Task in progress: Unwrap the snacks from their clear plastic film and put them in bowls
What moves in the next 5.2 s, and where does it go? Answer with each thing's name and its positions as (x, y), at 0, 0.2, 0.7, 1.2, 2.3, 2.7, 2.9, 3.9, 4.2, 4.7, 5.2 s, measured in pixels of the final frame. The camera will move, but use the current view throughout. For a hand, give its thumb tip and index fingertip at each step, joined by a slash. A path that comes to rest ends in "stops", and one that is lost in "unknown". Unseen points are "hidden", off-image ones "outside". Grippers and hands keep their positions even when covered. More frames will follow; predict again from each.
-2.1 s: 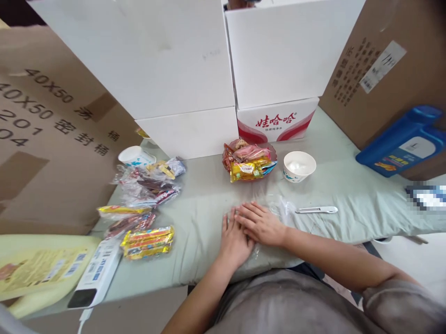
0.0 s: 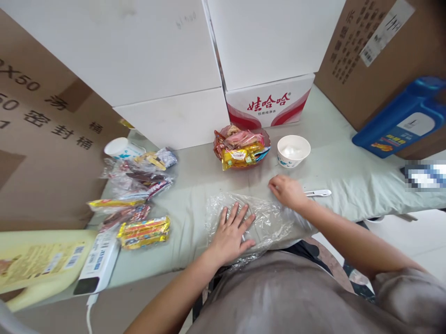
clear plastic film: (256, 221) (256, 221) (258, 216) (247, 218) (256, 218) (255, 220) (256, 219) (250, 215) (252, 218) stops
left hand: (252, 240)/(255, 215) (251, 242)/(254, 215) (251, 244)/(253, 215) (229, 221)/(225, 202) (261, 220)/(269, 208) (260, 220)/(268, 207) (259, 216)/(265, 202) (259, 209)/(262, 196) stops
right hand: (270, 184)/(270, 186) (274, 181)/(273, 180) (280, 171)/(279, 172) (265, 204)/(260, 191) (294, 276)/(288, 273) (290, 264)/(286, 264) (284, 267)/(279, 257) (249, 261)/(245, 259) (256, 290)/(254, 285) (283, 255)/(276, 253) (277, 258)/(267, 255)

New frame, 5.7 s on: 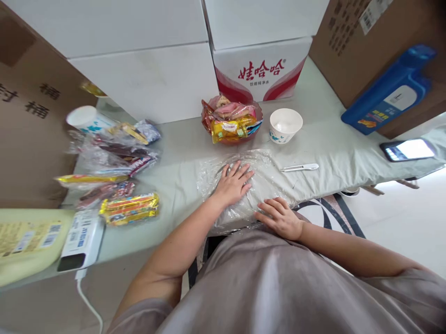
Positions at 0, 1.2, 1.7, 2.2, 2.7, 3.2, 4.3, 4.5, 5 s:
clear plastic film: (242, 189) (236, 185) (235, 190) (227, 182) (229, 178) (231, 176) (227, 181) (229, 180) (230, 173)
left hand: (250, 184)/(254, 172) (233, 208)/(231, 200) (206, 220)/(209, 224) (193, 180)/(192, 175) (196, 168)/(195, 169) (198, 166)/(191, 168) (185, 202)/(192, 203) (186, 189)/(190, 189) (198, 174)/(198, 171)
right hand: (266, 220)/(259, 216) (262, 213)/(256, 210) (287, 205)/(285, 209) (258, 163)/(255, 158) (259, 167)/(256, 161) (261, 160)/(262, 154) (265, 189)/(261, 191) (267, 177)/(264, 178) (256, 171)/(256, 164)

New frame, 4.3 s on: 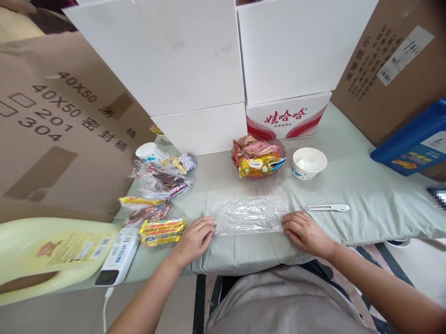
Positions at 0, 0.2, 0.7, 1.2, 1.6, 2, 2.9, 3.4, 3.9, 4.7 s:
clear plastic film: (249, 214) (251, 214) (252, 207) (250, 207) (276, 229) (271, 218) (272, 220) (273, 227) (271, 225) (271, 214)
left hand: (208, 232)/(214, 233) (211, 219)/(214, 218) (224, 205)/(223, 201) (250, 226)/(251, 215) (273, 252)/(283, 246) (270, 251)/(275, 227) (260, 215)/(262, 214) (265, 221)/(267, 207) (266, 226)/(269, 213) (265, 222)/(264, 221)
right hand: (288, 229)/(284, 230) (290, 215)/(287, 215) (279, 207)/(278, 199) (279, 248)/(273, 222) (305, 261)/(293, 258) (268, 209)/(267, 199) (272, 203)/(270, 195) (281, 256)/(271, 240) (276, 239)/(271, 236) (275, 201)/(275, 199)

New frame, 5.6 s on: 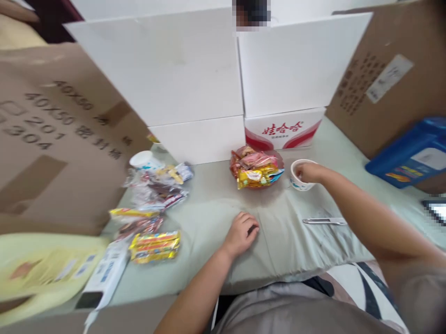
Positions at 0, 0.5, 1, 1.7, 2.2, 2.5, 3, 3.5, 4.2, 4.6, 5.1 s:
clear plastic film: (178, 173) (178, 175) (188, 176) (204, 176) (265, 220) (262, 220) (253, 224) (255, 224) (265, 249) (258, 242) (250, 235)
yellow snack packet with black stripe: (171, 174) (165, 175) (168, 175) (220, 201) (262, 222) (261, 222) (262, 225) (260, 223) (263, 220) (261, 219) (237, 204)
white utility knife: (324, 221) (324, 221) (324, 221) (324, 221) (298, 220) (292, 220) (321, 223) stops
left hand: (257, 228)/(259, 229) (187, 186)/(186, 175) (188, 177)/(193, 172) (214, 186)/(211, 175) (262, 235)/(261, 218) (255, 229)/(255, 221) (242, 224)/(231, 211) (232, 228)/(232, 218) (258, 244)/(266, 233) (256, 231)/(260, 213) (230, 204)/(230, 205)
right hand: (300, 177)/(297, 177) (321, 217)/(319, 213) (323, 224)/(319, 216) (323, 223)/(319, 216) (301, 224)/(295, 219) (298, 224)/(291, 218) (275, 234)/(273, 214) (290, 218)/(289, 205) (282, 242)/(277, 239) (270, 225)/(266, 209) (266, 230)/(265, 211)

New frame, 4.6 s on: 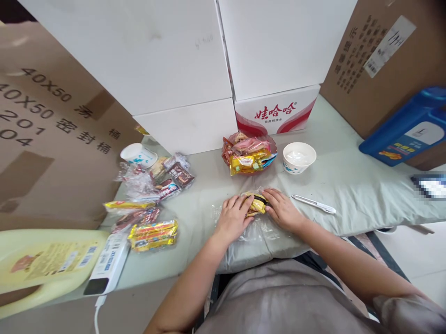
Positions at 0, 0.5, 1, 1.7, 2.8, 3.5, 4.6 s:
clear plastic film: (254, 225) (247, 219) (240, 216) (242, 218) (241, 216) (240, 215) (254, 228)
yellow snack packet with black stripe: (256, 203) (232, 190) (222, 129) (257, 134) (268, 138) (264, 139) (264, 139)
left hand: (251, 215)/(254, 198) (224, 190)/(225, 191) (212, 127)/(214, 137) (258, 127)/(256, 126) (274, 151)/(277, 153) (247, 170)/(254, 159) (258, 227)/(256, 201)

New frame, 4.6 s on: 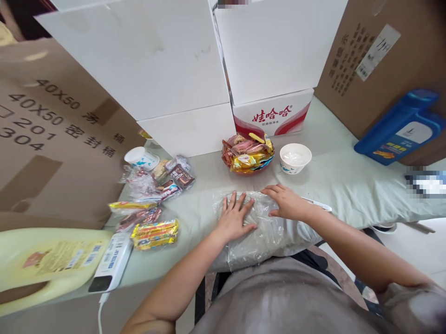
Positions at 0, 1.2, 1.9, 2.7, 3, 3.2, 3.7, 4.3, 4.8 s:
clear plastic film: (252, 227) (252, 219) (255, 219) (247, 215) (245, 213) (246, 212) (247, 212) (248, 210) (255, 211)
left hand: (256, 226)/(254, 201) (226, 256)/(230, 248) (220, 247)/(224, 249) (214, 215)/(210, 208) (212, 210)/(207, 205) (216, 208)/(212, 207) (215, 202)/(215, 197) (217, 197)/(220, 192) (251, 225)/(251, 201)
right hand: (267, 211)/(259, 193) (286, 224)/(281, 213) (299, 247)/(284, 240) (279, 207)/(278, 194) (277, 207)/(276, 196) (277, 206)/(275, 195) (277, 204)/(272, 195) (279, 199)/(272, 193) (279, 196)/(274, 190)

